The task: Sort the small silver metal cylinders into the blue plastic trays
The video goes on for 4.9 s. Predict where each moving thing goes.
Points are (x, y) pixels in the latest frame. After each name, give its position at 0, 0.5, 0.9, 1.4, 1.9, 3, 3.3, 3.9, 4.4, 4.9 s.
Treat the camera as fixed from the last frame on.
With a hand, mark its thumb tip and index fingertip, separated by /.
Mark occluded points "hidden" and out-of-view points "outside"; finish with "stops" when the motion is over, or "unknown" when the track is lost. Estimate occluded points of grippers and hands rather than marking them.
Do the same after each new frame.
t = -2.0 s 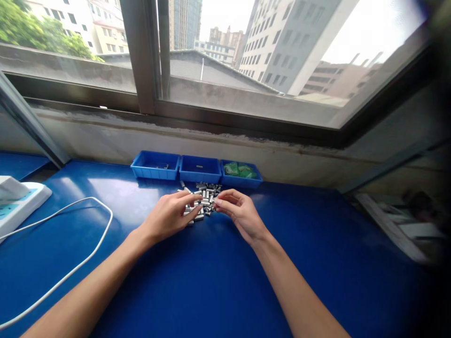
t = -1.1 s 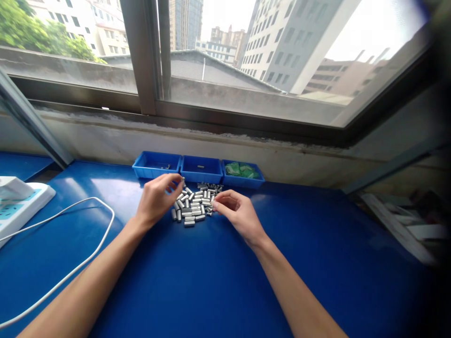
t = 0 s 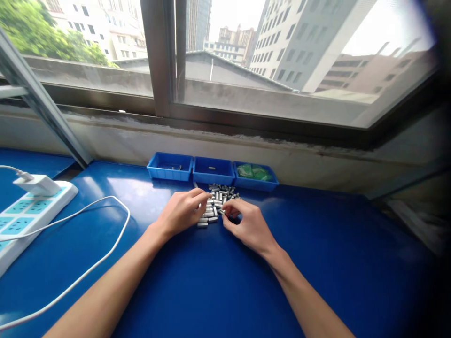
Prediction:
small silver metal cylinder: (223, 212) (222, 207) (220, 206) (173, 165) hidden hidden hidden hidden hidden hidden
small silver metal cylinder: hidden hidden hidden hidden hidden (225, 204) (225, 204) (222, 206) (172, 167) hidden
left hand: (203, 202)/(212, 199) (215, 213)/(224, 204) (219, 208)/(221, 205) (176, 166)/(174, 165) (203, 195)/(208, 192) (209, 204)/(216, 199) (219, 211)/(226, 199) (220, 209)/(222, 207) (175, 166)/(172, 166) (206, 192)/(207, 192)
right hand: (227, 216)/(222, 212) (223, 209)/(227, 198) (225, 204)/(229, 193) (231, 198)/(231, 189) (227, 215)/(220, 204) (225, 208)/(228, 203) (229, 206)/(240, 199) (225, 208)/(232, 198) (227, 214)/(222, 210) (227, 210)/(223, 208)

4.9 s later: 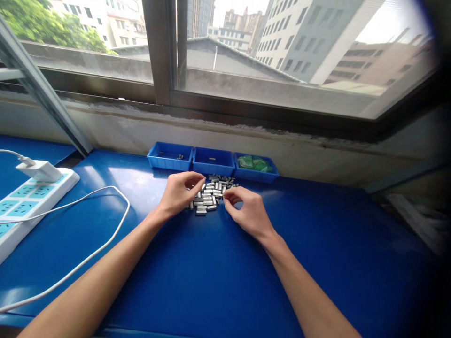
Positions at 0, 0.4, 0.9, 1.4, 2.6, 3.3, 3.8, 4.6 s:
small silver metal cylinder: (224, 196) (222, 192) (215, 192) hidden hidden hidden hidden hidden
small silver metal cylinder: hidden hidden hidden hidden (223, 193) (197, 169) hidden hidden
left hand: (206, 181)/(206, 181) (213, 190)/(215, 187) (216, 193)/(216, 189) (178, 158)/(174, 156) (217, 196)/(223, 186) (200, 173)/(197, 171) (186, 163)/(185, 160) (210, 193)/(216, 190)
right hand: (226, 199)/(222, 197) (226, 193)/(228, 189) (222, 195)/(224, 183) (225, 199)/(222, 195) (226, 194)/(231, 192) (224, 192)/(227, 193) (234, 198)/(233, 197) (227, 196)/(229, 194)

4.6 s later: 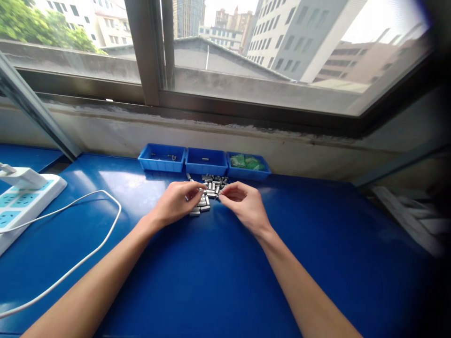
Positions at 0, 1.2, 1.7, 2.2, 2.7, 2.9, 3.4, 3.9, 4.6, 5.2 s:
small silver metal cylinder: (218, 194) (165, 158) hidden hidden hidden hidden hidden hidden hidden hidden
left hand: (202, 194)/(209, 190) (169, 158)/(167, 160) (175, 163)/(174, 161) (205, 195)/(209, 194) (201, 192)/(206, 190) (201, 191)/(205, 190) (213, 195)/(216, 190) (214, 196)/(213, 194) (169, 160)/(166, 156) (200, 184)/(201, 180)
right hand: (220, 196)/(222, 194) (224, 191)/(225, 192) (226, 200)/(221, 197) (225, 204)/(219, 200) (226, 204)/(222, 205) (222, 202)/(220, 199) (220, 195)/(226, 188) (215, 190)/(221, 189) (221, 201)/(217, 200) (221, 202)/(218, 203)

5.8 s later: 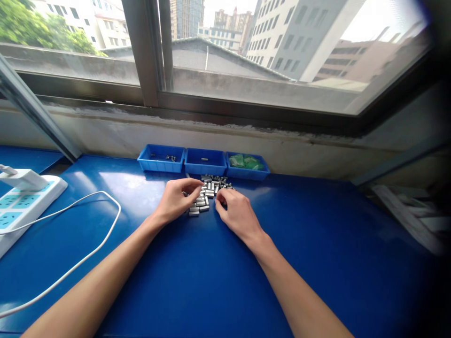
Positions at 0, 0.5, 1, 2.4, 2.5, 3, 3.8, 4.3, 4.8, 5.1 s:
small silver metal cylinder: hidden hidden hidden hidden hidden (224, 196) (216, 193) (214, 194) (167, 157) hidden
left hand: (203, 188)/(205, 186) (202, 189)/(205, 186) (207, 192)/(209, 188) (186, 171)/(186, 170) (197, 178)/(198, 177) (203, 185)/(205, 185) (205, 188)/(207, 184) (213, 197)/(214, 193) (171, 157)/(169, 157) (177, 162)/(175, 159)
right hand: (218, 200)/(217, 203) (220, 201)/(217, 203) (221, 191)/(221, 189) (235, 198)/(230, 193) (236, 201)/(230, 193) (227, 202)/(221, 196) (219, 193)/(229, 191) (216, 194)/(225, 187) (222, 195)/(223, 193) (225, 200)/(221, 197)

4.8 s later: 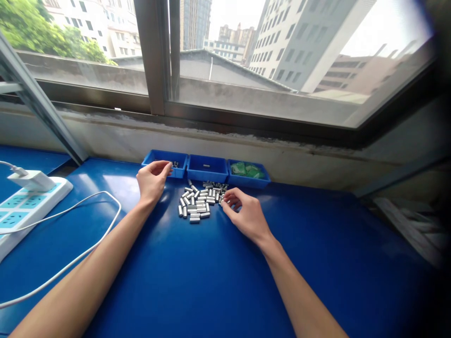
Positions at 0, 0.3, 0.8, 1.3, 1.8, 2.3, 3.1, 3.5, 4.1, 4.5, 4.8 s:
small silver metal cylinder: hidden hidden hidden hidden hidden hidden (222, 197) (215, 199) (177, 167) hidden hidden
left hand: (174, 163)/(172, 163) (180, 168)/(178, 165) (189, 178)/(192, 175) (205, 199)/(211, 195) (214, 205)/(216, 201) (170, 165)/(166, 162) (204, 193)/(207, 190) (213, 203)/(214, 195) (183, 169)/(179, 168) (173, 166)/(169, 164) (194, 180)/(194, 178)

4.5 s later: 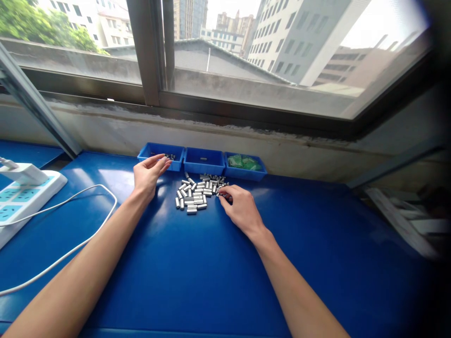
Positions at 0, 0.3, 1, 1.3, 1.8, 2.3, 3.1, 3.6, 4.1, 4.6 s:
small silver metal cylinder: hidden hidden (219, 192) (215, 192) (213, 192) (175, 159) hidden hidden hidden hidden
small silver metal cylinder: hidden hidden hidden hidden hidden hidden (218, 197) (216, 190) (212, 191) (191, 170)
left hand: (170, 159)/(166, 156) (191, 171)/(190, 170) (208, 191)/(209, 186) (213, 195)/(215, 191) (213, 196)/(211, 194) (178, 162)/(175, 158) (192, 174)/(196, 173) (204, 187)/(208, 185) (214, 197)/(213, 192) (193, 172)/(191, 170)
right hand: (222, 196)/(217, 194) (223, 197)/(219, 196) (219, 193)/(221, 189) (217, 192)/(221, 189) (214, 193)/(218, 188) (222, 194)/(220, 193) (222, 200)/(219, 201) (218, 190)/(220, 189) (215, 190)/(216, 191) (224, 190)/(222, 191)

